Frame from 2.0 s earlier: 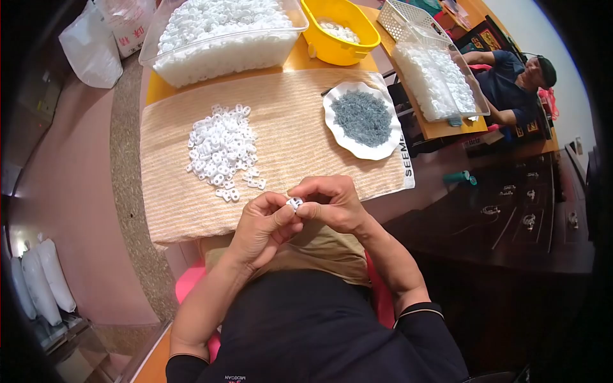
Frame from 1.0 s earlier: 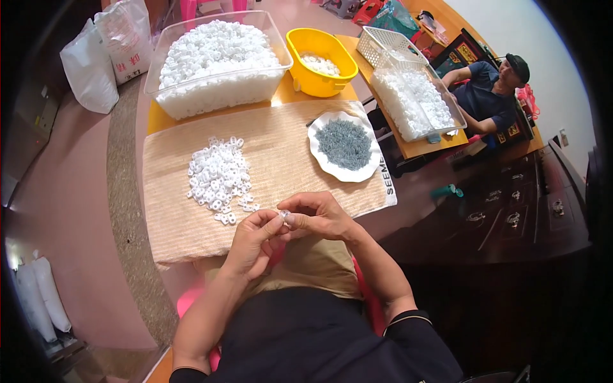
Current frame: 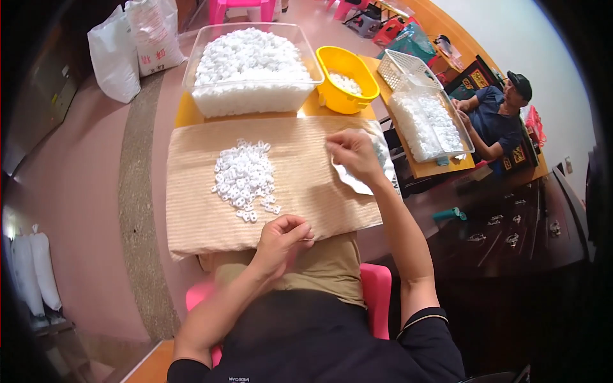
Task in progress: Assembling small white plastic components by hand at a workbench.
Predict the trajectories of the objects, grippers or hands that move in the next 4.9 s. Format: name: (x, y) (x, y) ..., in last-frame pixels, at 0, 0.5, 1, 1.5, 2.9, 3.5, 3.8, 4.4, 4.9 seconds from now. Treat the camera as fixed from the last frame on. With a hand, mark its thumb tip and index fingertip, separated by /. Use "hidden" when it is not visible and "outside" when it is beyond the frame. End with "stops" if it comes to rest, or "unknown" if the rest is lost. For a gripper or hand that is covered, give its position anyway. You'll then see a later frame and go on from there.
left hand: (305, 224)/(305, 224) (302, 222)/(303, 222) (296, 216)/(297, 215) (291, 215)/(294, 214) (295, 221)/(294, 218) stops
right hand: (327, 147)/(326, 143) (276, 193)/(275, 187) (283, 189)/(282, 183) (301, 211)/(297, 212) (353, 193)/(358, 187) (356, 194)/(358, 188) (358, 193)/(360, 190) (360, 199)/(358, 191) (363, 189)/(365, 184)

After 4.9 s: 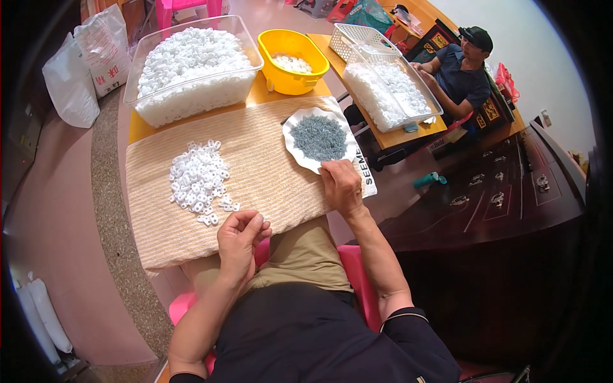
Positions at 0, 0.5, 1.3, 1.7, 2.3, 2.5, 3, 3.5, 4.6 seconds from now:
tiny metal spring: hidden (323, 163) (271, 216) stops
left hand: (259, 218)/(257, 215) (266, 224)/(267, 217) (268, 225)/(268, 221) (268, 223)/(268, 221) (269, 225)/(269, 222) (267, 225)/(268, 219) (263, 221)/(264, 211) (265, 223)/(265, 214) (266, 224)/(267, 216)
right hand: (325, 170)/(326, 165) (325, 167)/(327, 160) (278, 219)/(276, 212) (278, 222)/(275, 212) (280, 223)/(275, 220) (279, 220)/(275, 220) (279, 216)/(276, 216) (278, 217)/(276, 218) (274, 219)/(273, 222)

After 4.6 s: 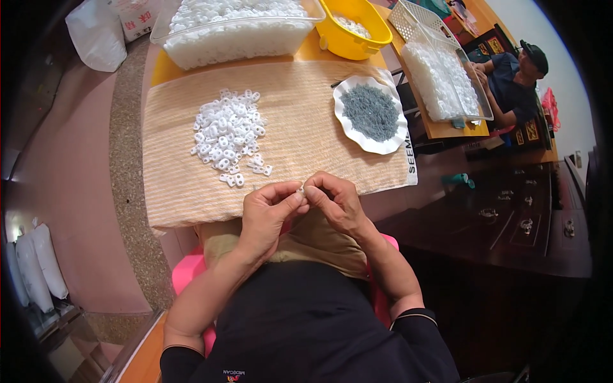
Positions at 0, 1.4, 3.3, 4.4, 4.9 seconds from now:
small white plastic piece: (302, 191) (277, 172) (281, 174) stops
small white plastic piece: hidden hidden (302, 150) (296, 164) (295, 168)
tiny metal spring: (303, 186) (282, 168) hidden hidden hidden
left hand: (299, 195)/(301, 186) (273, 177)/(273, 165) (276, 178)/(275, 169) stops
right hand: (308, 190)/(306, 194) (270, 134)/(270, 126) (302, 155)/(298, 144) (300, 172)/(294, 157) (300, 176)/(291, 161)

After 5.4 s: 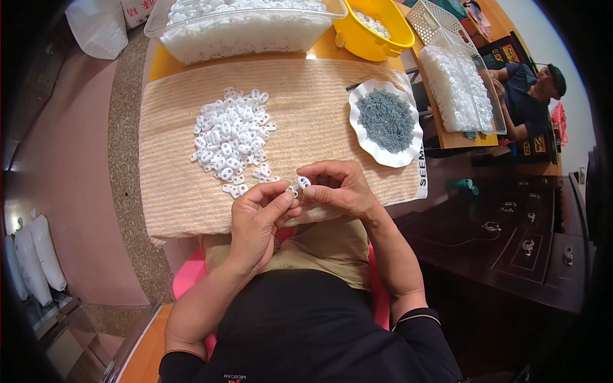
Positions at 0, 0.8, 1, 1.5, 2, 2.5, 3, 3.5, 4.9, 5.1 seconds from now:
small white plastic piece: (292, 191) (293, 193) (292, 193) (293, 193) (297, 196) (296, 197) (299, 199) (301, 205) hidden hidden
small white plastic piece: (303, 182) (300, 188) (300, 188) (301, 189) (303, 191) (302, 195) (304, 197) (305, 203) hidden hidden
left hand: (285, 194)/(287, 185) (288, 195)/(288, 187) (288, 195)/(289, 187) (290, 198)/(289, 189) (293, 201)/(293, 193) (293, 201)/(293, 194) (296, 203)/(295, 197) (299, 206)/(294, 199) (303, 198)/(302, 196) (303, 197)/(301, 195)
right hand: (309, 192)/(300, 174) (305, 196)/(296, 179) (304, 197)/(295, 180) (305, 197)/(296, 180) (307, 199)/(297, 183) (308, 205)/(297, 186) (309, 207)/(300, 189) (309, 219)/(298, 198) (287, 136)/(286, 124) (279, 132)/(279, 123)

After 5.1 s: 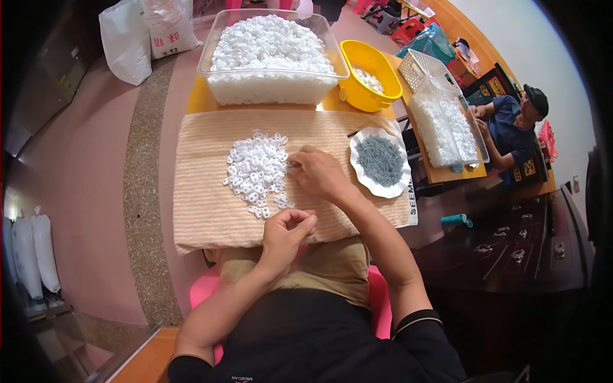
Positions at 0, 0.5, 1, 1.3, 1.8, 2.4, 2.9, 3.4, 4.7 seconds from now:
small white plastic piece: hidden hidden (303, 210) (308, 211) (311, 213) (312, 215) (316, 220) stops
left hand: (313, 219)/(312, 218) (298, 207)/(300, 199) (298, 209)/(305, 205) (303, 212)/(307, 209) (304, 214)/(309, 212) (305, 215)/(309, 212) (309, 220)/(311, 214) stops
right hand: (294, 168)/(294, 162) (305, 190)/(306, 186) (311, 218)/(312, 208) (360, 192)/(366, 179) (361, 186)/(366, 179) (363, 185)/(364, 184) (325, 217)/(324, 214) (323, 224)/(320, 223) (325, 216)/(320, 217)

